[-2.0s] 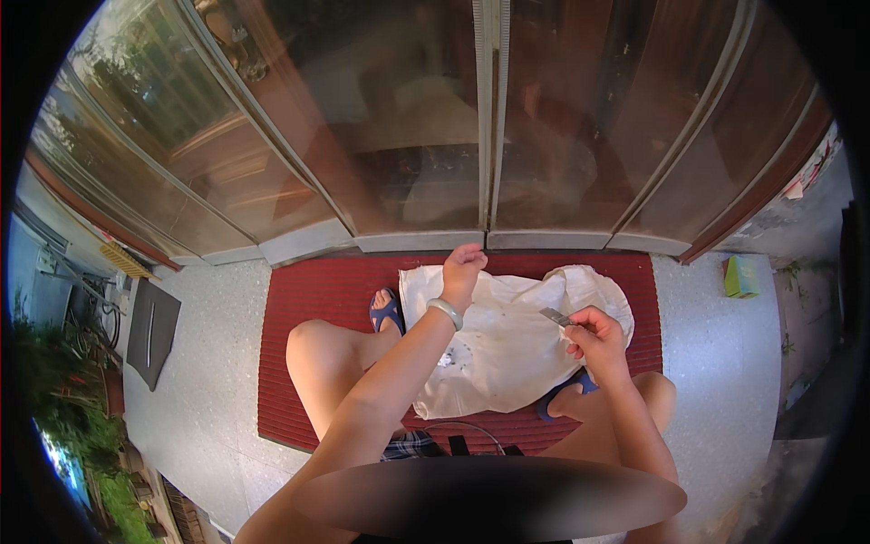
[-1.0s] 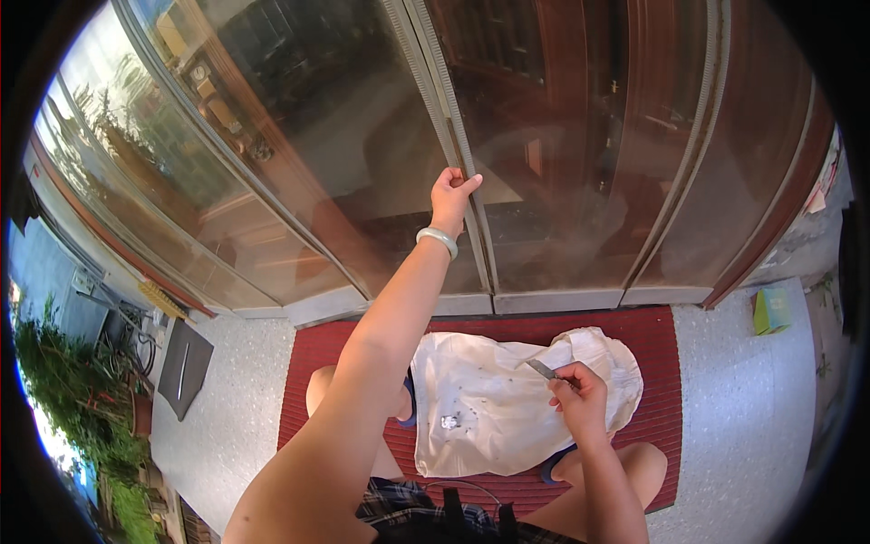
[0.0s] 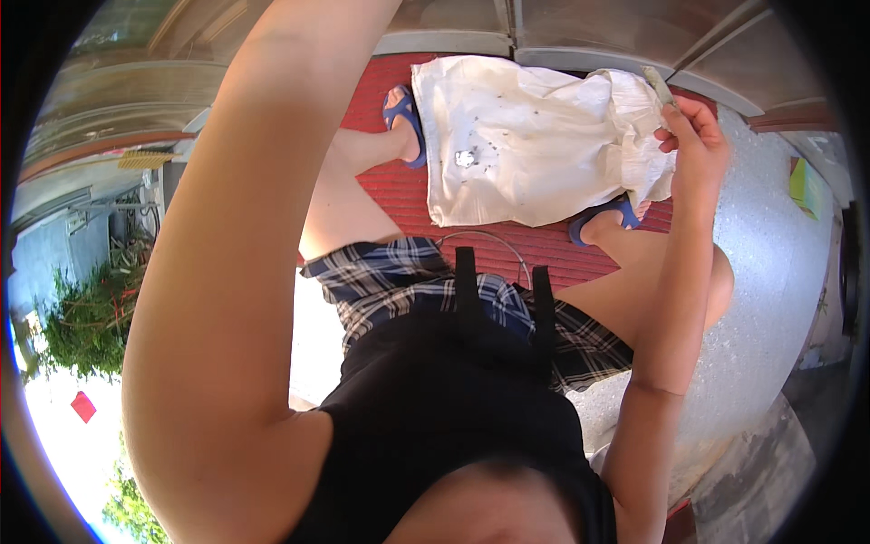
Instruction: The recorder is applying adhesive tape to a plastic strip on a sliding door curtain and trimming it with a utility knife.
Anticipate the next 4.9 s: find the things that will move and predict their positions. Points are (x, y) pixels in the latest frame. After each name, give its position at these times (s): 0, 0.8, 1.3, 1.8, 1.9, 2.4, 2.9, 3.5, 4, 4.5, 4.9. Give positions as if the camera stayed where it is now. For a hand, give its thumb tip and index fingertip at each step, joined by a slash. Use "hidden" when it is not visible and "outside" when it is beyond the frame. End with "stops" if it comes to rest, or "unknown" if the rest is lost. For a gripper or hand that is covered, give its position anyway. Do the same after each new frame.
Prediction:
small metal utility knife blade: (659, 87) (657, 83) (697, 93) (710, 113) (709, 118) (658, 120) outside hidden hidden hidden outside
clear plastic curtain panel with gray edging: (605, 27) hidden hidden (585, 50) (596, 54) outside hidden hidden hidden hidden hidden
right hand: (669, 109)/(667, 102) (668, 102)/(666, 101) (702, 114)/(701, 109) (716, 129)/(717, 123) (716, 136)/(717, 130) (674, 140)/(674, 133) outside unknown

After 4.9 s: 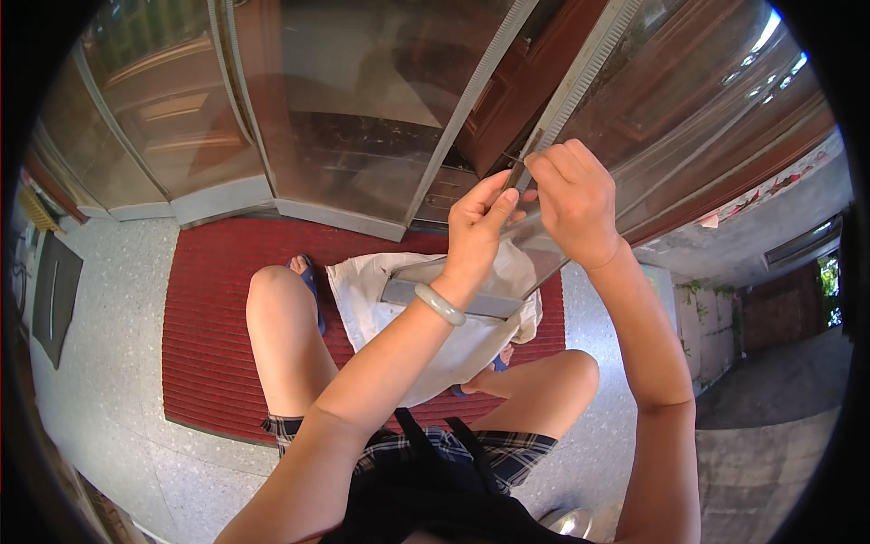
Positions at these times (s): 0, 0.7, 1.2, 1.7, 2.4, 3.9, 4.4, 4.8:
small metal utility knife blade: (518, 159) (550, 118) (527, 151) (534, 143) (525, 164) (515, 148) (499, 182) (489, 185)
clear plastic curtain panel with gray edging: (652, 136) (658, 135) (653, 131) (653, 137) (653, 135) (631, 136) (623, 140) (613, 142)
left hand: (515, 192)/(516, 171) (512, 184)/(514, 162) (511, 184)/(514, 165) (513, 190)/(520, 172) (510, 186)/(515, 168) (489, 210)/(495, 195) stops
right hand: (537, 188)/(536, 171) (573, 140)/(566, 118) (554, 169)/(544, 151) (556, 168)/(548, 148) (553, 182)/(546, 164) (541, 166)/(530, 147) (521, 206)/(512, 185) (507, 211)/(498, 191)

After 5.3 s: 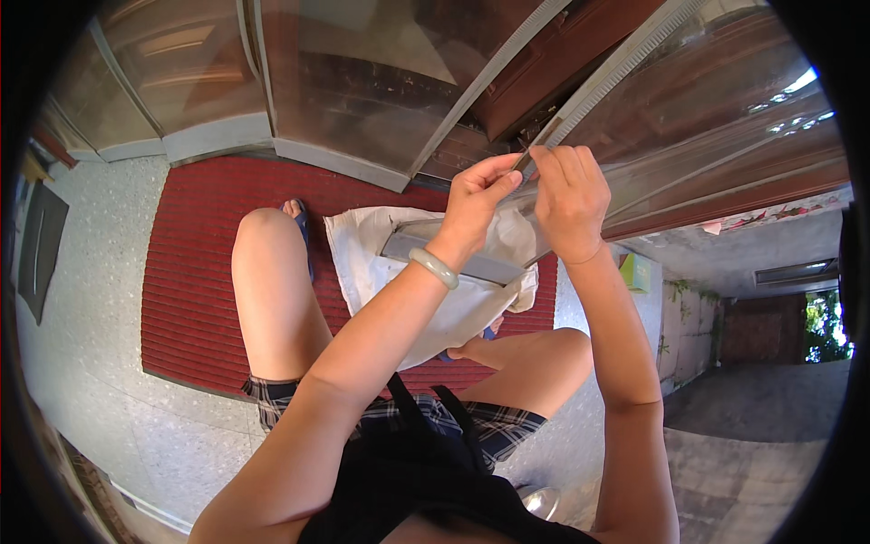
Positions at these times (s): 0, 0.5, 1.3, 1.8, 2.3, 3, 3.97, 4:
small metal utility knife blade: (526, 147) (550, 122) (533, 146) (529, 152) (525, 151) (521, 159) (534, 135) (538, 132)
right hand: (543, 169)/(541, 148) (572, 141)/(565, 126) (557, 164)/(548, 150) (547, 175)/(541, 157) (545, 171)/(538, 154) (541, 178)/(532, 160) (561, 151)/(552, 132) (560, 153)/(552, 133)

